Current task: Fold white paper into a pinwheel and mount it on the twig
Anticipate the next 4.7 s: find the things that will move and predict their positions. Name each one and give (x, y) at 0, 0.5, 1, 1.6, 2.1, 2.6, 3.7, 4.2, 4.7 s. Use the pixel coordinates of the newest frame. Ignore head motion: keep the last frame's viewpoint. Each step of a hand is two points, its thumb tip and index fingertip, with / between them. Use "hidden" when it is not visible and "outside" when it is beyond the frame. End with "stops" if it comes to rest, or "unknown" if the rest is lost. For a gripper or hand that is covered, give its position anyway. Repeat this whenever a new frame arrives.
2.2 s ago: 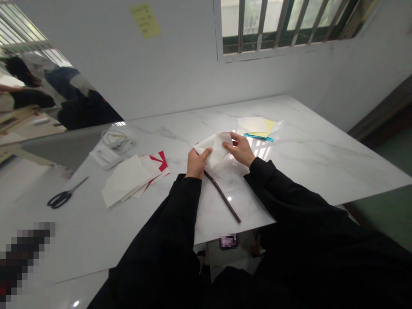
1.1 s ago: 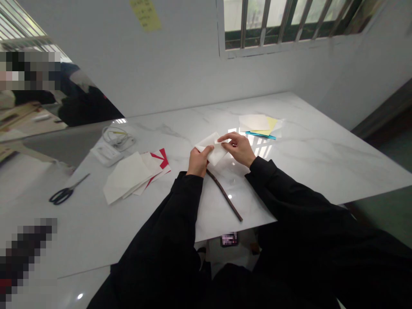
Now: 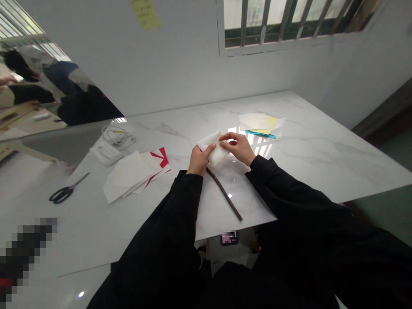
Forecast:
folded white paper pinwheel: (214, 148) (215, 147) (196, 142) (198, 143) (204, 144) (207, 145) (207, 144) (207, 144) (213, 146)
left hand: (217, 144)/(215, 142) (218, 146)/(215, 141) (199, 140)/(194, 138) (200, 140)/(196, 138) (206, 142)/(201, 140) (208, 143)/(203, 141) (209, 143)/(205, 140) (209, 144)/(205, 141) (216, 144)/(211, 141)
right hand: (220, 144)/(219, 142) (221, 143)/(219, 141) (234, 130)/(232, 128) (238, 140)/(233, 131) (235, 139)/(235, 136) (233, 141)/(232, 139) (235, 140)/(235, 141) (230, 140)/(231, 141) (227, 141)/(230, 139)

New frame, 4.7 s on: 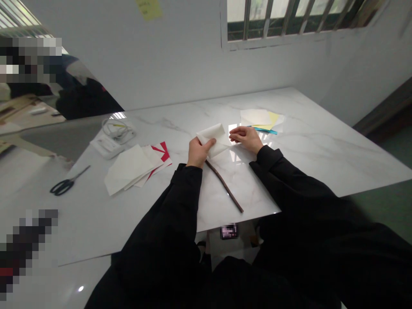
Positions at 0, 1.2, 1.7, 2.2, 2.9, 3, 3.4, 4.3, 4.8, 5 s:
left hand: (217, 138)/(212, 135) (213, 131)/(214, 137) (214, 133)/(212, 138) (213, 134)/(210, 136) (213, 136)/(210, 133) (213, 135)/(209, 133) (216, 135)/(208, 134) stops
right hand: (228, 135)/(231, 134) (218, 143)/(219, 144) (218, 144)/(218, 144) (217, 144)/(219, 145) (217, 143)/(217, 145) (217, 143)/(217, 145) (214, 146)/(216, 148) (219, 140)/(218, 142) stops

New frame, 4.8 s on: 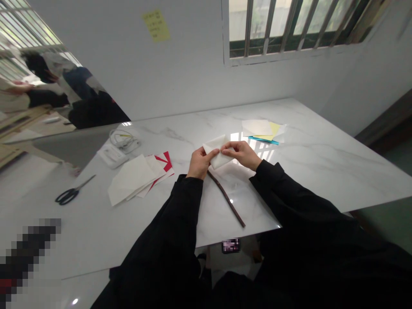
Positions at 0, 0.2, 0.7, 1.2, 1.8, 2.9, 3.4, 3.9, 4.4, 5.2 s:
right hand: (221, 151)/(221, 152) (222, 150)/(222, 153) (221, 151)/(221, 152) (222, 151)/(221, 152) (221, 151)/(222, 152) (223, 148)/(223, 150) (223, 149)/(222, 149) (223, 148)/(224, 144) (222, 149)/(223, 146) (221, 149)/(222, 146)

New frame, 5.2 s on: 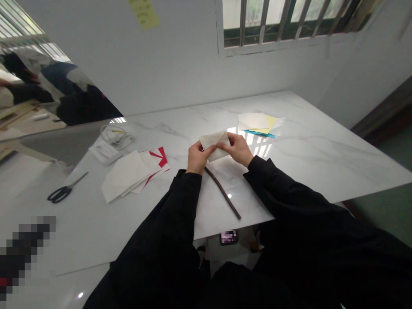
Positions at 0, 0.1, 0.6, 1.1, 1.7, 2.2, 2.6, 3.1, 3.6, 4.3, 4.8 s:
folded white paper pinwheel: (216, 145) (215, 144) (216, 145) (223, 136) (220, 143) (218, 143) (219, 143) (220, 142) (225, 136) stops
brown twig: (221, 189) (221, 189) (221, 189) (221, 189) (221, 189) (221, 189) (221, 189) (221, 189) (221, 189) (221, 189) (220, 158)
left hand: (218, 145)/(213, 140) (217, 144)/(213, 140) (214, 142)/(211, 138) (199, 134)/(200, 137) (216, 144)/(211, 141) (218, 145)/(214, 140) (220, 146)/(216, 141) (213, 139)/(213, 142) (204, 147)/(206, 142) (188, 163)/(190, 151) (183, 135)/(188, 136)
right hand: (216, 144)/(217, 141) (216, 144)/(217, 140) (217, 139)/(217, 140) (223, 137)/(223, 135) (219, 143)/(219, 141) (218, 145)/(217, 141) (218, 144)/(218, 141) (219, 142)/(219, 140) (224, 136)/(224, 136) stops

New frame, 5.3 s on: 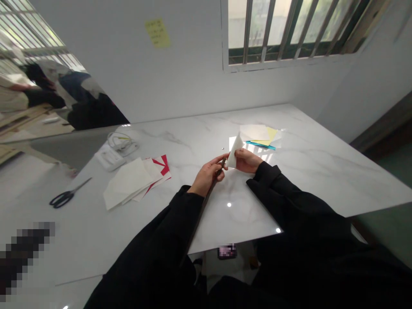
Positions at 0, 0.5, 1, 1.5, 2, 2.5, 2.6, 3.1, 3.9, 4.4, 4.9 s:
folded white paper pinwheel: (235, 151) (235, 158) (229, 164) (232, 166) (231, 166) (227, 163) (225, 163) (221, 160) (219, 160) (194, 150) (202, 142)
brown twig: (206, 202) (206, 214) (206, 215) (202, 215) (200, 214) (195, 211) (194, 213) (209, 216) (209, 220) (219, 197) (221, 191)
small metal thumbtack: hidden hidden hidden hidden hidden hidden hidden hidden hidden (195, 149) (202, 141)
left hand: (224, 166)/(228, 157) (222, 170)/(221, 159) (223, 169)/(223, 159) (225, 173)/(225, 158) (225, 174)/(224, 159) (219, 162)/(222, 159) (218, 161)/(221, 159) (218, 161)/(218, 157) (217, 162)/(217, 157) (195, 150)/(194, 148) (196, 152)/(196, 152)
right hand: (232, 152)/(230, 156) (233, 161)/(232, 162) (228, 163)/(229, 162) (228, 165)/(232, 163) (228, 165)/(232, 161) (225, 164)/(226, 159) (224, 164)/(223, 158) (221, 162)/(218, 157) (219, 161)/(218, 157) (214, 169)/(212, 174) (212, 179)/(213, 180)

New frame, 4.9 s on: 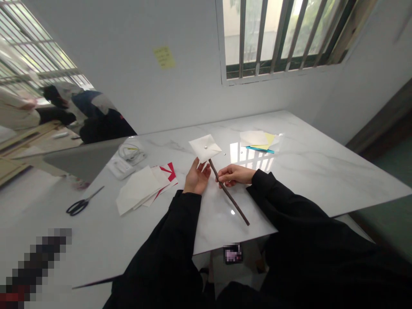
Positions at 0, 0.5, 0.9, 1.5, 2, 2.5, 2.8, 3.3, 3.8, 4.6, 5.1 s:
folded white paper pinwheel: (206, 148) (210, 141) (211, 143) (209, 143) (201, 156) (201, 158) (208, 160) (217, 165) (220, 166) stops
brown twig: (226, 191) (223, 187) (223, 189) (228, 182) (231, 190) (231, 192) (222, 205) (223, 219) (230, 214) (228, 216) (227, 219)
small metal thumbtack: (207, 147) (211, 142) (211, 144) (210, 143) (202, 155) (202, 157) (209, 159) (218, 165) hidden hidden hidden
left hand: (201, 157)/(201, 157) (216, 164)/(217, 160) (216, 164)/(217, 160) (203, 158)/(202, 156) (201, 156)/(200, 154) (201, 157)/(200, 153) (208, 160)/(208, 155) (218, 165)/(220, 161) (220, 166)/(221, 163) (222, 167)/(222, 161) (223, 168)/(223, 164)
right hand: (217, 181)/(217, 183) (216, 177)/(219, 178) (219, 175)/(218, 176) (217, 176)/(218, 181) (221, 189)/(222, 192) (218, 171)/(216, 176) (223, 155)/(220, 160) (221, 161)/(219, 161) (219, 167)/(217, 165) stops

